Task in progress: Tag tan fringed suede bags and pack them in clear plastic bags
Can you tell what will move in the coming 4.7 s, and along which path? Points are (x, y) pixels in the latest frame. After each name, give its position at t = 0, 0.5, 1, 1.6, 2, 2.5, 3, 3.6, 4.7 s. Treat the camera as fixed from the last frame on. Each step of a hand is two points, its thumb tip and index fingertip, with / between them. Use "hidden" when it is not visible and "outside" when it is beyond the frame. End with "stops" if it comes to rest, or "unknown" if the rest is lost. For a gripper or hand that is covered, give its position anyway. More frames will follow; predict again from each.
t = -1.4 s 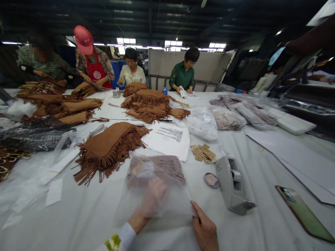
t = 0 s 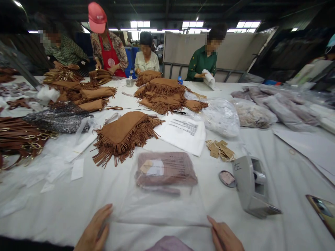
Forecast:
clear plastic bag with suede bag inside: (165, 185) (165, 181) (164, 179) (163, 178) (162, 180) (161, 179) (162, 181) (161, 180) (159, 182)
left hand: (109, 221)/(114, 209) (129, 199)/(141, 200) unknown
right hand: (212, 229)/(207, 213) (199, 207)/(185, 203) (197, 200)/(191, 200) (198, 179)/(198, 189) (196, 180)/(195, 188) (194, 180)/(195, 188) (199, 192)/(195, 186) (200, 180)/(203, 190) (197, 183)/(196, 187)

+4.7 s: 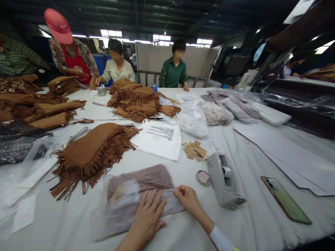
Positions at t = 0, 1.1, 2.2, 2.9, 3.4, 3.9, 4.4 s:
left hand: (165, 220)/(168, 199) (161, 218)/(164, 202) (161, 218)/(164, 199) (161, 218)/(163, 198) (161, 218)/(163, 198) (100, 216)/(94, 214) (97, 207)/(96, 220)
right hand: (175, 189)/(175, 193) (240, 192)/(236, 197) (204, 204)/(204, 208) (160, 190)/(161, 192) (152, 181)/(155, 179) (140, 198)/(142, 203) (129, 218)/(118, 207)

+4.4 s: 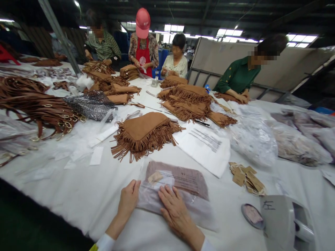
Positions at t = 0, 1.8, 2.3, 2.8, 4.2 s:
clear plastic bag with suede bag inside: (175, 192) hidden (177, 194) (172, 192) (168, 199)
right hand: (163, 208)/(157, 193) outside (230, 228)/(227, 229) (154, 188)/(154, 190) (195, 199)/(201, 206)

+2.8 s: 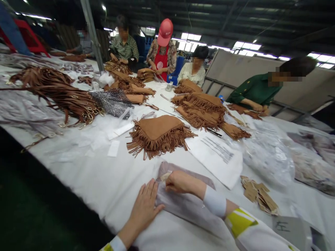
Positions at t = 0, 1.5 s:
clear plastic bag with suede bag inside: (186, 195) (179, 202)
left hand: (161, 203)/(158, 183) (156, 190)/(154, 189)
right hand: (168, 188)/(168, 191) (206, 207)/(212, 215)

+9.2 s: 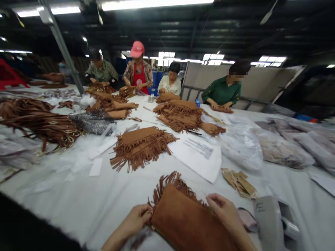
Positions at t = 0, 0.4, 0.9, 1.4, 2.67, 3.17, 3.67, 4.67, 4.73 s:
tan fringed suede bag: (189, 220) (191, 223) (188, 221) (189, 220) (171, 190) (176, 197) (182, 204) (189, 217) (189, 218)
brown paper hang tag: hidden (200, 238) (198, 243) (188, 239) hidden hidden (151, 219) (134, 194) (132, 191)
left hand: (157, 213)/(155, 217) (152, 207)/(152, 214) (149, 206)/(147, 219) (150, 212)/(151, 215) (153, 204)/(153, 207) unknown
right hand: (207, 199)/(206, 203) (164, 215)/(163, 221) (160, 217)/(160, 225) (152, 216)/(150, 223) unknown

